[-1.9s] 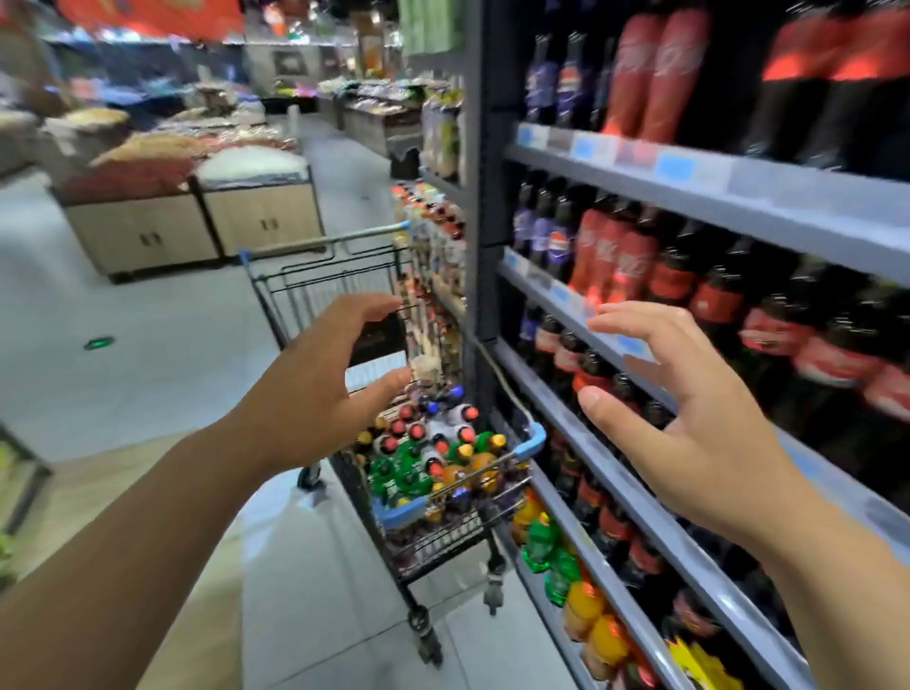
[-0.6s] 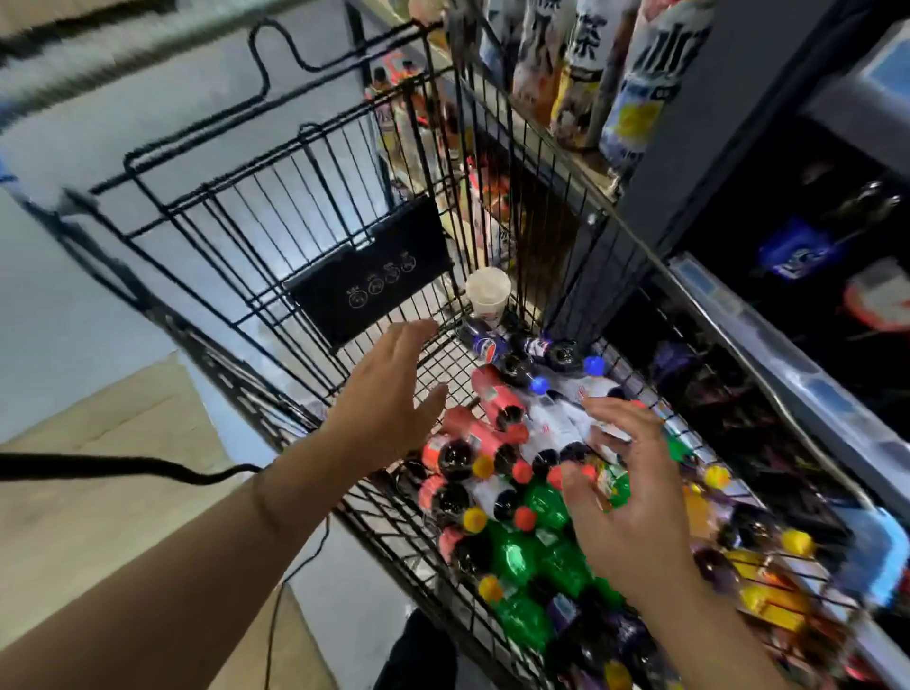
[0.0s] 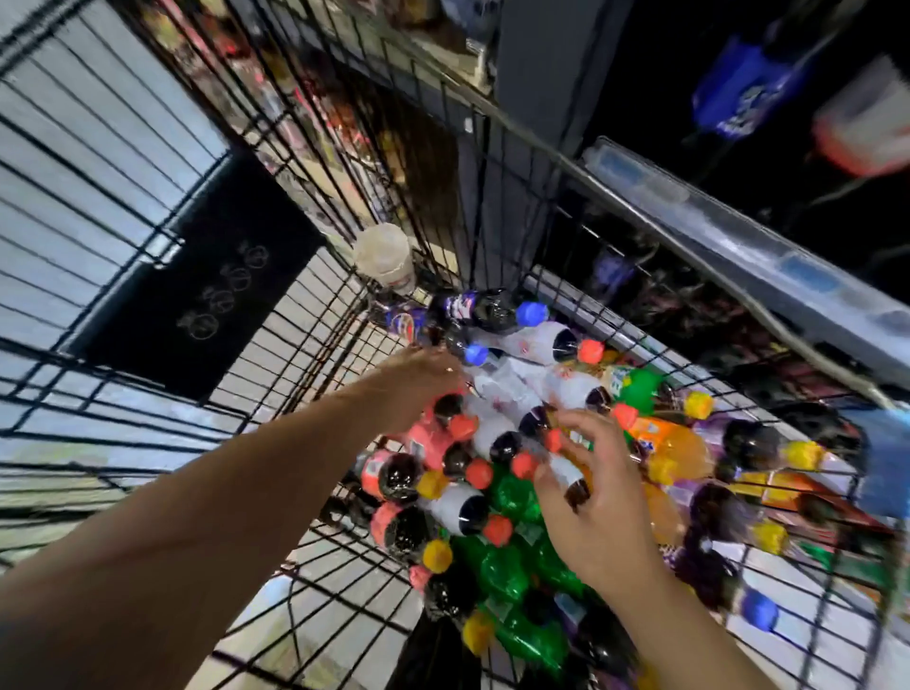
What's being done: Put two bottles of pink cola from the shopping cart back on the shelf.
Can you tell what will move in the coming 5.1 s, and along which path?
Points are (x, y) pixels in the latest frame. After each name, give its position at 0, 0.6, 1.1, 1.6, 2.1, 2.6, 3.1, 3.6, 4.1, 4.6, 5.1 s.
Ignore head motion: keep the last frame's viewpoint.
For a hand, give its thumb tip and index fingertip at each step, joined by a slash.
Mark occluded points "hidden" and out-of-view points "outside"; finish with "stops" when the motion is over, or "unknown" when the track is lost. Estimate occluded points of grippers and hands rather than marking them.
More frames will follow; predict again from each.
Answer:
pink cola bottle with red cap: (451, 408) (430, 391) (522, 391) (608, 404) (703, 449) hidden hidden hidden hidden hidden hidden
pink cola bottle with red cap: (442, 450) (442, 450) (442, 450) (447, 454) (433, 404) (631, 356) hidden hidden hidden hidden hidden
left hand: (426, 395)/(467, 371) (438, 421)/(455, 356) (475, 417)/(473, 328) (424, 442)/(436, 426) (420, 436)/(447, 374) (577, 430)/(600, 317) unknown
right hand: (539, 461)/(551, 415) (492, 454)/(506, 402) (475, 430)/(508, 387) (541, 439)/(589, 401) (607, 466)/(685, 422) outside unknown

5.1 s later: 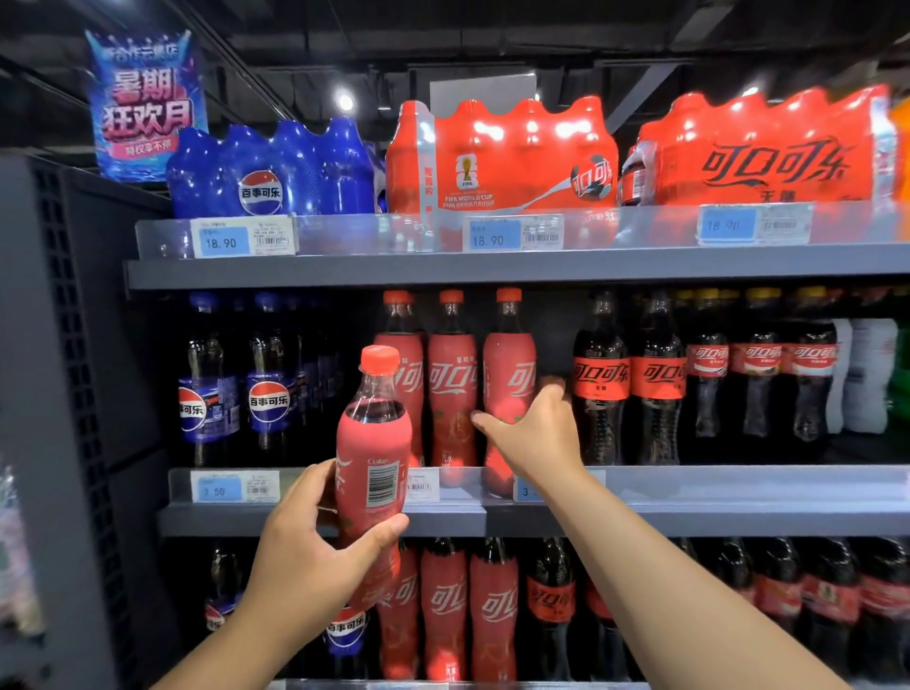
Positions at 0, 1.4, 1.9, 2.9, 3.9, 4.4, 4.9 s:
pink cola bottle with red cap: (509, 391) (483, 381) (470, 375) hidden hidden hidden hidden
pink cola bottle with red cap: (373, 472) (379, 472) (369, 467) (383, 458) (519, 340) (512, 365) (525, 351)
left hand: (405, 528)/(373, 461) (409, 518)/(375, 464) (397, 514)/(364, 459) (414, 511)/(384, 456) (539, 445)/(516, 396) (518, 427)/(545, 419) (382, 418)/(368, 396)
right hand: (477, 416)/(531, 404) (488, 423)/(496, 405) (492, 438)/(463, 414) (446, 428)/(480, 369) (484, 384)/(516, 348) (510, 388)/(510, 345) (512, 404)/(532, 347)

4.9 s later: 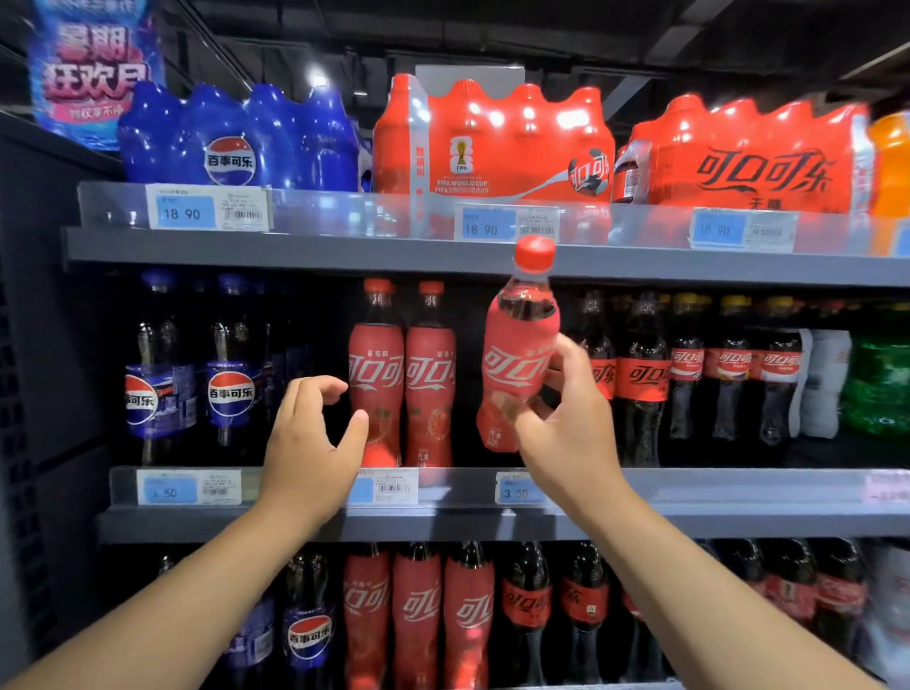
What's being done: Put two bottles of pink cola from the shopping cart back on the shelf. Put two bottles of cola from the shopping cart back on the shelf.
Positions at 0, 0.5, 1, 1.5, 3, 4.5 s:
pink cola bottle with red cap: (518, 349) (492, 377) (478, 377) (476, 377) (468, 393) (468, 393)
left hand: (360, 415)/(345, 391) (384, 423)/(343, 383) (385, 432)/(344, 382) (381, 439)/(348, 406) outside/(174, 684) outside
right hand: (500, 403)/(524, 344) (486, 406)/(503, 390) (471, 438)/(489, 420) (480, 432)/(492, 416) (469, 563)/(455, 546) outside

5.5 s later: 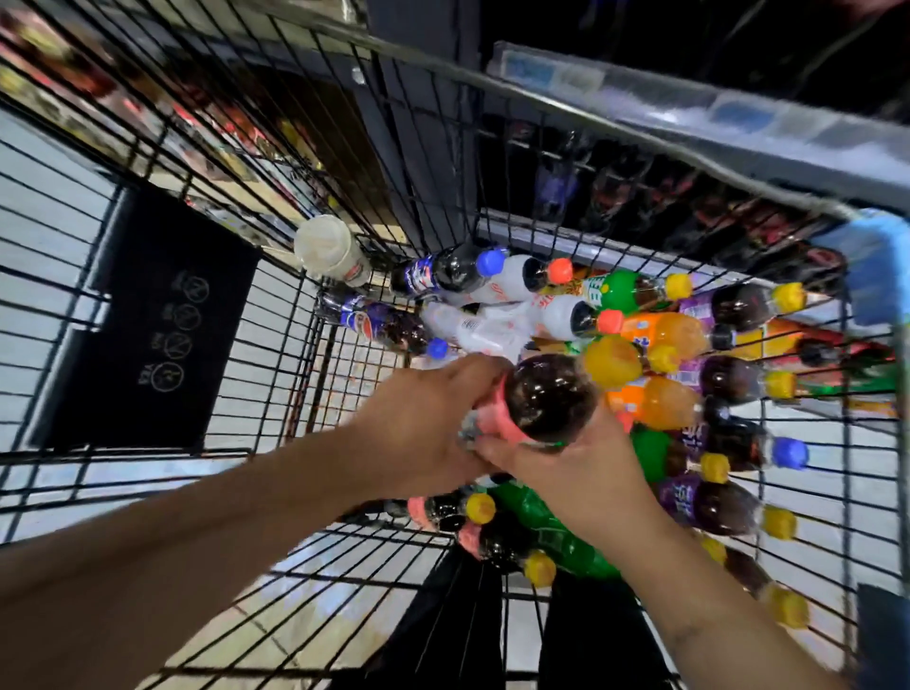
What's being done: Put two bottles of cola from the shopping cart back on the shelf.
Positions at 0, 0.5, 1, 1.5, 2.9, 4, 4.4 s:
cola bottle with yellow cap: (537, 401) (668, 375) (689, 388) (892, 370) hidden hidden hidden
cola bottle with yellow cap: (437, 509) (443, 496) (417, 480) (546, 350) hidden hidden hidden
left hand: (495, 456)/(506, 367) (451, 534)/(476, 453) (430, 513)/(452, 461) (589, 378)/(578, 321) unknown
right hand: (482, 446)/(508, 391) (641, 385)/(671, 351) (670, 403)/(667, 378) outside/(850, 296) unknown

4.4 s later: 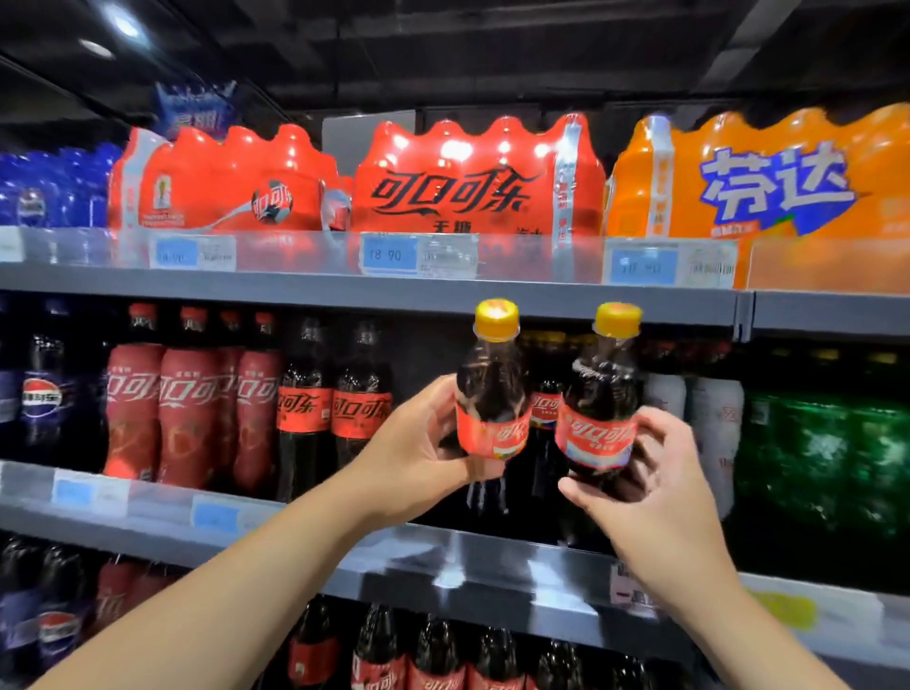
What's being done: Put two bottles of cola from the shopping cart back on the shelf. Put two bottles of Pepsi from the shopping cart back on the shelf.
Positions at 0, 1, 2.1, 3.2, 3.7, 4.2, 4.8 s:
cola bottle with yellow cap: (597, 424) (550, 426) (541, 423) hidden hidden hidden hidden
left hand: (494, 470)/(495, 405) (510, 470)/(476, 393) (486, 455)/(454, 382) outside outside outside outside
right hand: (561, 493)/(615, 418) (525, 461)/(571, 413) (539, 461)/(557, 446) outside outside outside outside

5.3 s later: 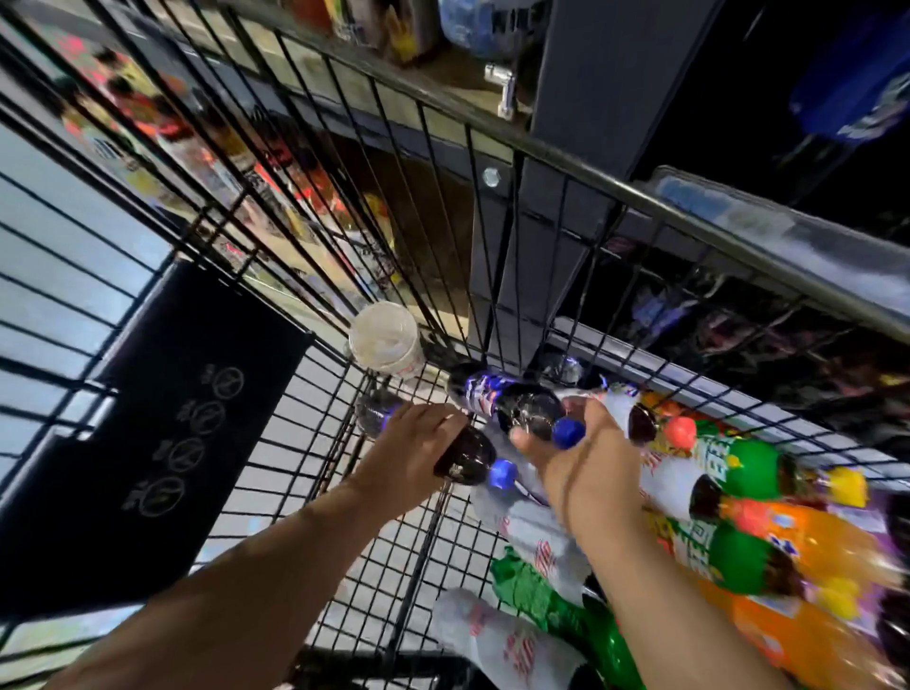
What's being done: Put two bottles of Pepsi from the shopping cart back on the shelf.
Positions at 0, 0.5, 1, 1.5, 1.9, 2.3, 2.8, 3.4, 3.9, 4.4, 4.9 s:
Pepsi bottle with blue cap: (441, 444) (455, 432) (550, 448) hidden hidden hidden hidden hidden hidden hidden hidden
Pepsi bottle with blue cap: (512, 403) (507, 377) (882, 380) hidden hidden hidden hidden hidden hidden hidden hidden
left hand: (443, 466)/(462, 419) (472, 467)/(489, 379) (611, 525)/(596, 349) unknown
right hand: (516, 426)/(553, 405) (482, 397)/(518, 348) (868, 450)/outside unknown

